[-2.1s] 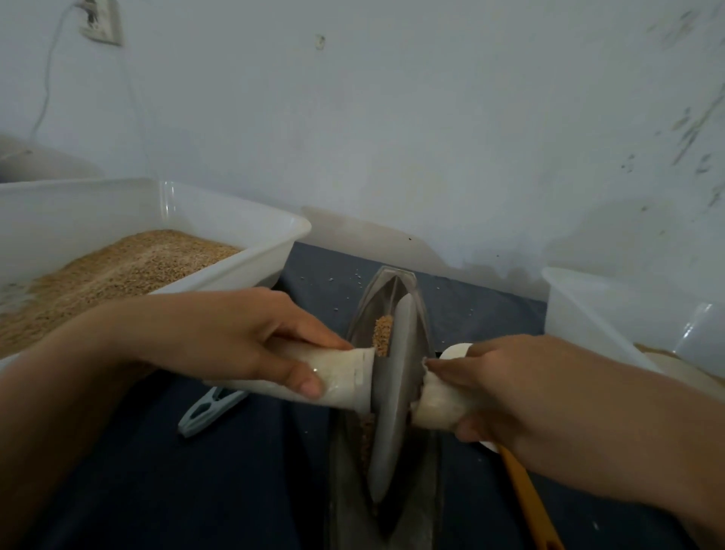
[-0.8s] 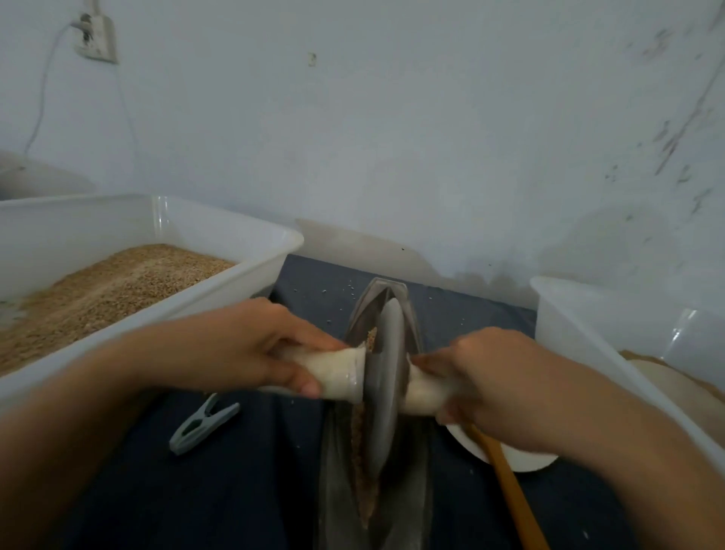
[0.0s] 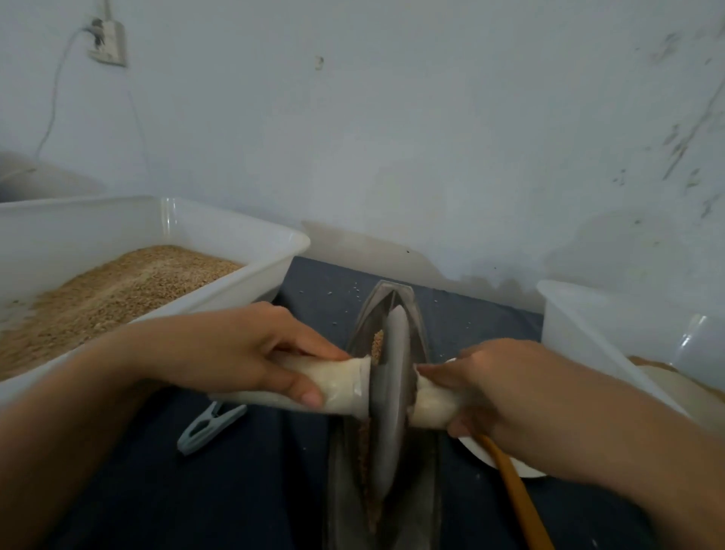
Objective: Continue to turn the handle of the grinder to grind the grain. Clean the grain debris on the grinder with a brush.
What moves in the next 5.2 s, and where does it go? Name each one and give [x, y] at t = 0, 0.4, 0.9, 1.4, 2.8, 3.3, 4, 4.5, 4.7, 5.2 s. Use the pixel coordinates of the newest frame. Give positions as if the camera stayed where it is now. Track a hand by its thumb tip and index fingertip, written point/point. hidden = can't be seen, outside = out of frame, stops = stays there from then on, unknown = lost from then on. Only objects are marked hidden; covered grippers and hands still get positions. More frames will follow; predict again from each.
metal grinding wheel with white-wrapped handles: [392, 395] [395, 338] [385, 404] [391, 368] [399, 333] [392, 337] stops
orange-handled brush: [506, 467] [506, 467] [506, 467] [506, 467] [506, 467] [506, 467] [565, 261] [417, 387] [415, 366] [412, 372]
left hand: [330, 400]/[374, 368] [347, 332]/[369, 291] [324, 410]/[369, 380] [339, 371]/[374, 334] [357, 325]/[377, 283] [350, 337]/[367, 288] [344, 342]/[361, 294] stops
right hand: [427, 403]/[392, 360] [432, 343]/[406, 288] [425, 404]/[388, 364] [425, 369]/[396, 331] [427, 340]/[412, 285] [500, 463]/[455, 443] [600, 192]/[557, 220] [414, 314]/[413, 347] [407, 310]/[410, 324] [394, 317]/[410, 336]

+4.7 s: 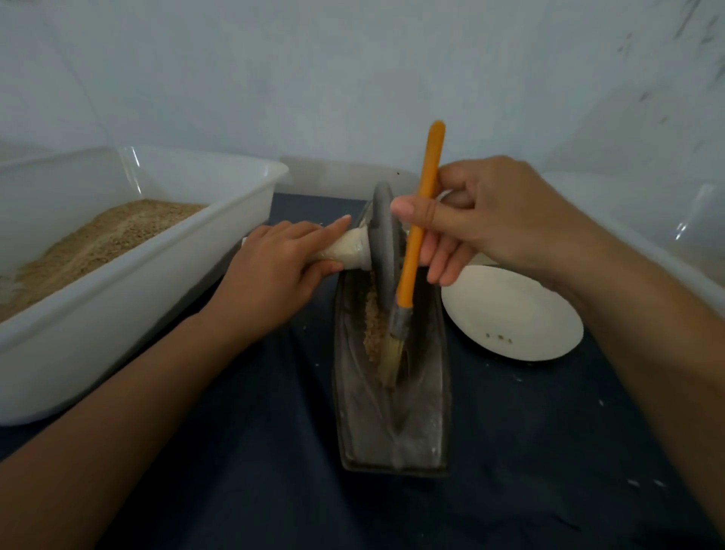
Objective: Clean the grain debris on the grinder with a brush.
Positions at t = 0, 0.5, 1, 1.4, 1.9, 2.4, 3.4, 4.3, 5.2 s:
metal grinding wheel with white-wrapped handles: [384, 246] [384, 245] [383, 247] [390, 274] [380, 300] [379, 309] [383, 305] [374, 311] [389, 293]
orange-handled brush: [411, 263] [410, 271] [439, 216] [569, 69] [482, 161] [445, 198] [447, 171] [437, 213] [462, 182]
left hand: [340, 261]/[349, 210] [340, 263]/[351, 214] [339, 267]/[345, 209] [340, 293]/[363, 268] [321, 314]/[351, 280] [313, 331]/[334, 290] [318, 325]/[322, 291] [321, 331]/[330, 291] [313, 323]/[344, 288]
right hand: [393, 200]/[400, 222] [381, 214]/[402, 234] [430, 154]/[428, 170] [594, 8]/[596, 24] [501, 131]/[480, 143] [458, 193]/[435, 192] [462, 159]/[451, 155] [433, 201]/[434, 211] [462, 157]/[460, 186]

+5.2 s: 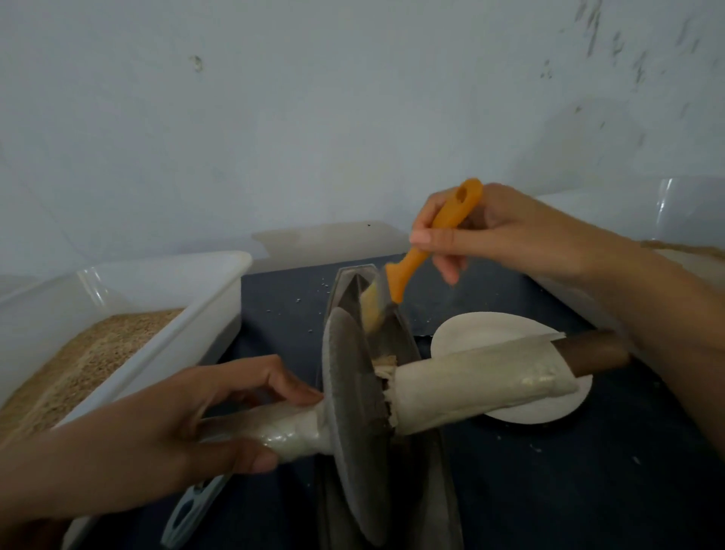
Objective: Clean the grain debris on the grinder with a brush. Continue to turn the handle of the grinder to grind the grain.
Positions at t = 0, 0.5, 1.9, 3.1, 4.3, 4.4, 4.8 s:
metal grinding wheel with white-wrapped handles: [357, 417] [360, 411] [367, 346] [367, 362] [372, 401] [373, 403] [369, 336]
orange-handled brush: [417, 255] hidden [547, 436] stops
left hand: [258, 510]/[311, 410] [277, 490]/[319, 392] [304, 364]/[326, 310] [312, 374]/[338, 323] [288, 421]/[333, 349] [288, 423]/[334, 352] [312, 355]/[326, 295]

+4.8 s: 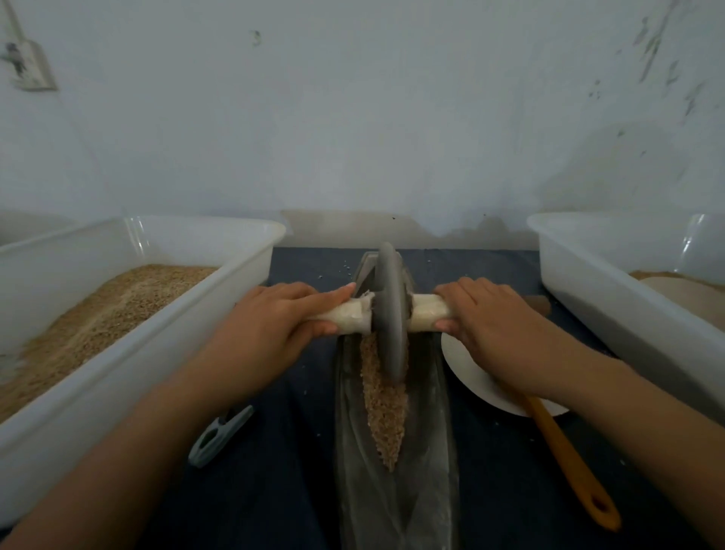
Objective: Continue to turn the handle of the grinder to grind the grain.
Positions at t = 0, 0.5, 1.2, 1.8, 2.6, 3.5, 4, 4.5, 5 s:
metal grinding wheel with white-wrapped handles: [391, 313] [384, 320] [386, 327] [391, 364] [392, 346] [388, 316] [390, 364] [389, 340] [388, 307]
left hand: [339, 320]/[359, 269] [332, 325]/[360, 285] [335, 329]/[366, 290] [327, 377]/[368, 326] [332, 355]/[369, 311] [330, 320]/[351, 272] [317, 379]/[365, 337] [334, 352]/[363, 304] [335, 316]/[349, 270]
right hand: [428, 317]/[424, 295] [428, 319]/[429, 308] [430, 323]/[431, 313] [435, 362]/[441, 348] [435, 345]/[448, 341] [431, 317]/[428, 302] [437, 368]/[453, 360] [426, 345]/[442, 334] [431, 309]/[427, 282]

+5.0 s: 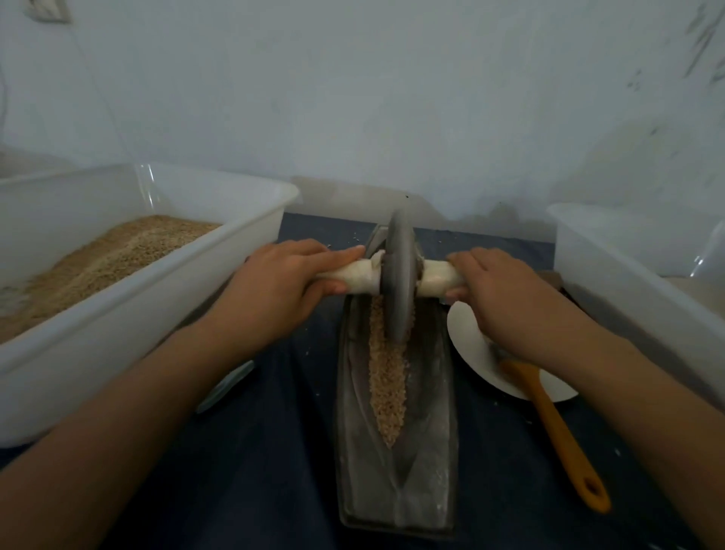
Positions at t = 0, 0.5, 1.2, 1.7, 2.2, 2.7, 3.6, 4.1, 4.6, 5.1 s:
metal grinding wheel with white-wrapped handles: [399, 278] [402, 324] [404, 331] [400, 313] [399, 280] [406, 337] [397, 296] [396, 345] [400, 295] [397, 288]
left hand: [345, 280]/[364, 236] [338, 328]/[385, 294] [330, 338]/[381, 304] [342, 322]/[379, 280] [342, 283]/[365, 243] [335, 339]/[388, 302] [344, 297]/[374, 264] [310, 350]/[371, 309] [347, 301]/[372, 261] [341, 288]/[364, 256]
right hand: [442, 284]/[440, 258] [446, 340]/[462, 337] [453, 356]/[466, 350] [440, 329]/[452, 313] [441, 289]/[436, 257] [449, 363]/[471, 356] [440, 302]/[424, 269] [449, 364]/[422, 328] [437, 303]/[420, 256] [437, 292]/[419, 248]

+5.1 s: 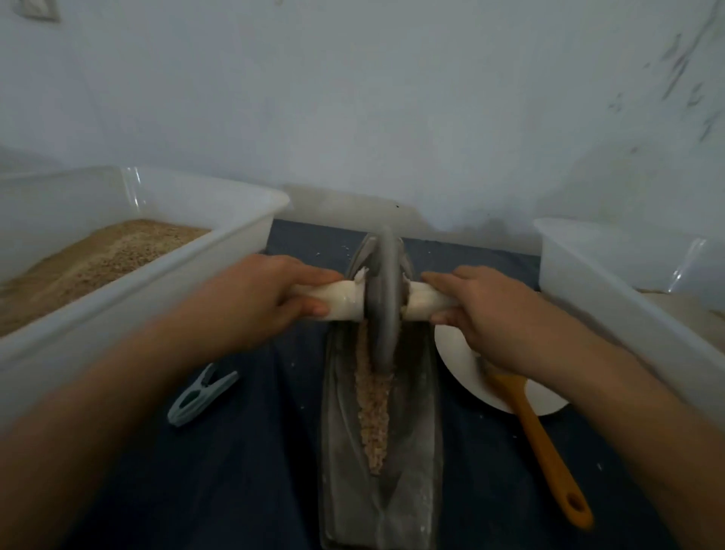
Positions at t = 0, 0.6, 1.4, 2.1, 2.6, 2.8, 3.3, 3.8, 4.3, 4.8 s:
metal grinding wheel with white-wrapped handles: [385, 299] [388, 329] [385, 302] [381, 313] [383, 357] [383, 323] [388, 344] [387, 297] [384, 315] [384, 355]
left hand: [328, 299]/[352, 267] [331, 336]/[373, 302] [330, 299]/[358, 263] [331, 313]/[359, 284] [302, 367]/[362, 327] [328, 328]/[362, 298] [328, 370]/[375, 305] [335, 299]/[367, 258] [338, 321]/[369, 286] [312, 365]/[363, 324]
right hand: [425, 305]/[407, 260] [426, 339]/[403, 307] [423, 308]/[403, 262] [423, 313]/[394, 271] [427, 375]/[388, 319] [420, 326]/[389, 283] [425, 361]/[387, 306] [421, 304]/[402, 254] [422, 316]/[392, 272] [427, 368]/[387, 316]

